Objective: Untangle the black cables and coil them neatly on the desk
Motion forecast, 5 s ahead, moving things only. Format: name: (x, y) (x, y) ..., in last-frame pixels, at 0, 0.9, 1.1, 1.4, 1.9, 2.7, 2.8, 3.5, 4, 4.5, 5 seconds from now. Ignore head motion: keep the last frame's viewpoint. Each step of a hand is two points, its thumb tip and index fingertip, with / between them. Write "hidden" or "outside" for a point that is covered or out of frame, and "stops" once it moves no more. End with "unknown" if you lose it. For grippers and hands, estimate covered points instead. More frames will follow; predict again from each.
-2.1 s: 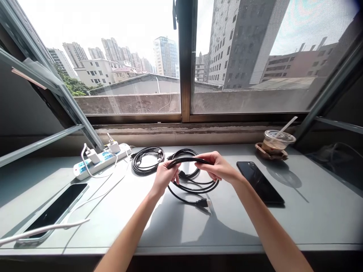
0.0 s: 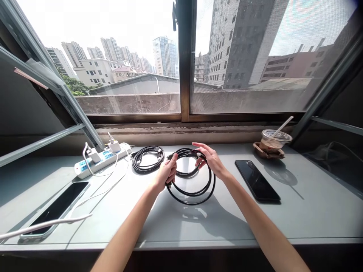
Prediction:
black coiled cable: (191, 177) (195, 176) (192, 174) (189, 176) (194, 177) (187, 157) (187, 156) (147, 159) stops
left hand: (178, 154)/(169, 171) (185, 163)/(181, 169) (176, 156)/(176, 166) (181, 161)/(175, 168) (183, 163)/(180, 179) (178, 160)/(177, 170) (178, 159)/(177, 169) (138, 162)/(141, 164) (139, 162)/(132, 162) (140, 153)/(142, 151) (182, 169)/(181, 170)
right hand: (198, 148)/(191, 147) (197, 155)/(192, 151) (196, 156)/(191, 151) (196, 155)/(191, 151) (196, 155)/(191, 151) (201, 147)/(196, 154) (200, 147)/(196, 153) (195, 155)/(192, 153) (198, 158)/(194, 157) (188, 181)/(189, 173) (187, 179)/(191, 178)

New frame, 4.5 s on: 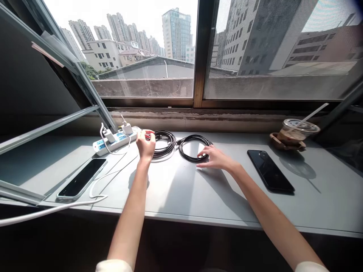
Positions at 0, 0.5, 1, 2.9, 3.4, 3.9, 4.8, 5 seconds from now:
black coiled cable: (161, 143) (161, 143) (161, 143) (185, 150) stops
black coiled cable: (161, 146) (161, 146) (161, 146) (184, 154) (182, 155) (182, 155) hidden hidden
black HDMI cable: (195, 148) (197, 149) (203, 138) (215, 156) (186, 189) (179, 194) (178, 133) (175, 83)
left hand: (151, 134)/(153, 133) (192, 153)/(191, 154) (184, 139)/(184, 137) (192, 167)/(191, 156) (163, 172)/(174, 166) (161, 173)/(173, 164) (170, 121)/(186, 114) (121, 73)/(146, 69)
right hand: (198, 164)/(198, 158) (196, 163)/(200, 163) (203, 138)/(204, 145) (233, 146)/(228, 137) (191, 189)/(187, 182) (173, 209)/(166, 198) (190, 114)/(180, 121) (268, 42)/(241, 58)

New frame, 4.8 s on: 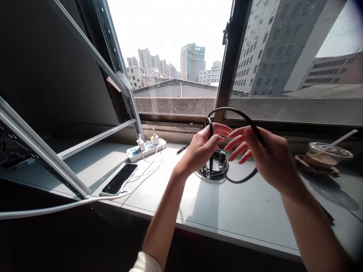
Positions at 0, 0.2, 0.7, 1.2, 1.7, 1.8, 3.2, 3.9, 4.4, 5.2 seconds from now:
black HDMI cable: (228, 145) (228, 111) (235, 118) (236, 127) (248, 123) (246, 126) (239, 127) (224, 124) (241, 128) (241, 126)
left hand: (220, 136)/(231, 132) (197, 106)/(208, 102) (176, 87)/(189, 109) (194, 106)/(186, 121) (248, 102)/(246, 117) (236, 95)/(241, 115) (210, 97)/(199, 110) (200, 87)/(204, 94) (221, 100)/(220, 112) (221, 105)/(215, 124)
right hand: (244, 133)/(229, 136) (300, 93)/(277, 97) (352, 88)/(332, 88) outside/(360, 83) (252, 113)/(244, 105) (256, 113)/(247, 115) (282, 103)/(285, 84) (238, 114)/(235, 103) (254, 109)/(232, 108) (257, 108)/(255, 97)

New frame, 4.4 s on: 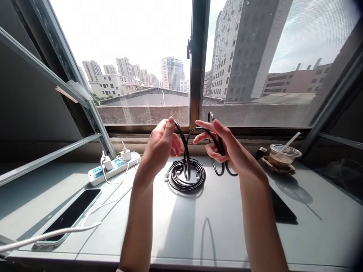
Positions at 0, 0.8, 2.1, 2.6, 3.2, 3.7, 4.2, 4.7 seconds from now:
black HDMI cable: (201, 145) (201, 143) (217, 117) (207, 129) (206, 145) (214, 144) (204, 156) (199, 161)
left hand: (176, 117)/(179, 129) (181, 121)/(176, 142) (194, 121)/(201, 137) (191, 121)/(190, 135) (197, 134)/(196, 122) (191, 119)/(201, 114) (181, 119)/(180, 108) (194, 130)/(194, 118)
right hand: (208, 126)/(194, 122) (211, 125)/(208, 114) (233, 124)/(237, 118) (219, 123)/(234, 97) (215, 123)/(210, 116) (225, 121)/(218, 118) (221, 123)/(212, 123) (197, 133)/(192, 130)

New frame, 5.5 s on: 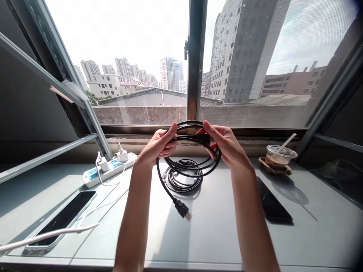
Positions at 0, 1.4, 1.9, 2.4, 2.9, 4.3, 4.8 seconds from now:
black HDMI cable: (190, 151) (185, 159) (185, 157) (199, 145) (187, 135) (184, 173) (184, 173)
left hand: (181, 124)/(165, 145) (183, 128)/(164, 142) (183, 125)/(169, 141) (192, 127)/(187, 137) (175, 122)/(172, 136) (168, 160)/(169, 164) (164, 164)/(162, 168)
right hand: (204, 123)/(195, 136) (199, 132)/(194, 131) (201, 130)/(191, 123) (216, 119)/(211, 115) (203, 130)/(205, 122) (205, 159)/(203, 160) (206, 172)/(206, 175)

